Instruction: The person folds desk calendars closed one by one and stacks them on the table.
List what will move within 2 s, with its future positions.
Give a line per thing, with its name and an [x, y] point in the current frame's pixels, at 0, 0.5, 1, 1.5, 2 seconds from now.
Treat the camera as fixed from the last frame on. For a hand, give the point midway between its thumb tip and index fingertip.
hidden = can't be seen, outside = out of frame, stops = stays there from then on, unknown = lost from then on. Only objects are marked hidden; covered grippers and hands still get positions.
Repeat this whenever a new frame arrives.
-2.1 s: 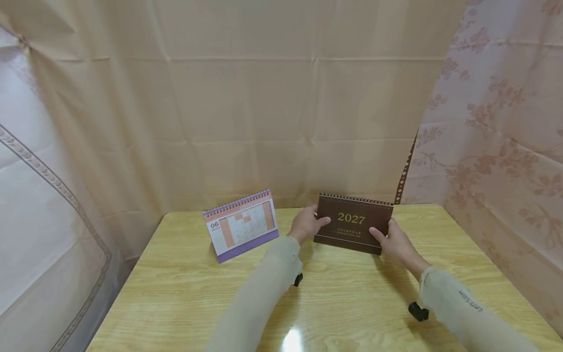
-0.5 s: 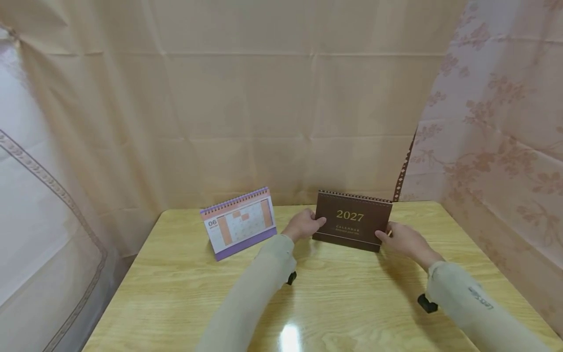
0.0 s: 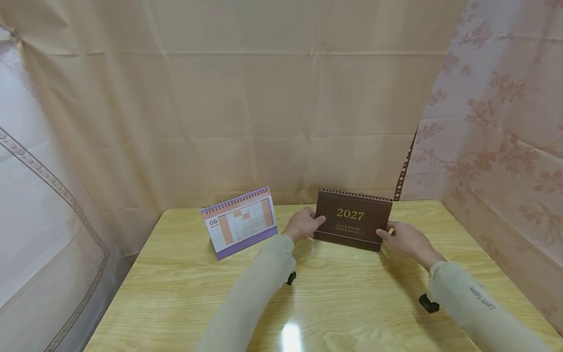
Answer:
brown 2027 desk calendar: [352, 219] [349, 214] [347, 213] [338, 220] [319, 226]
left hand: [321, 220] [319, 214] [317, 211] [306, 214] [291, 219]
right hand: [381, 232] [381, 229] [380, 224] [370, 231] [355, 234]

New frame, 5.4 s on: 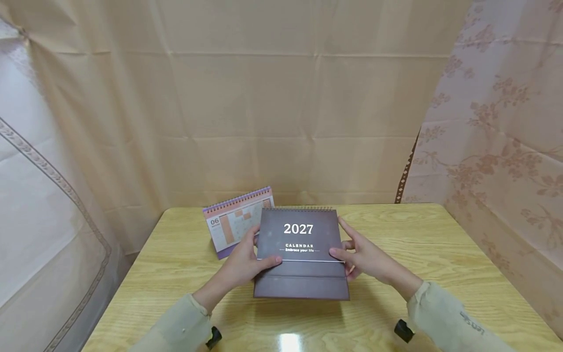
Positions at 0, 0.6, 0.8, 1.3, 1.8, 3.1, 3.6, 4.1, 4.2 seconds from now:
brown 2027 desk calendar: [301, 251] [301, 252] [302, 254] [303, 261] [302, 270] stops
left hand: [274, 240] [279, 241] [279, 242] [279, 252] [279, 261] [279, 275] stops
right hand: [335, 234] [336, 235] [336, 237] [335, 244] [332, 257] [328, 266] [330, 265] [326, 269] [326, 272]

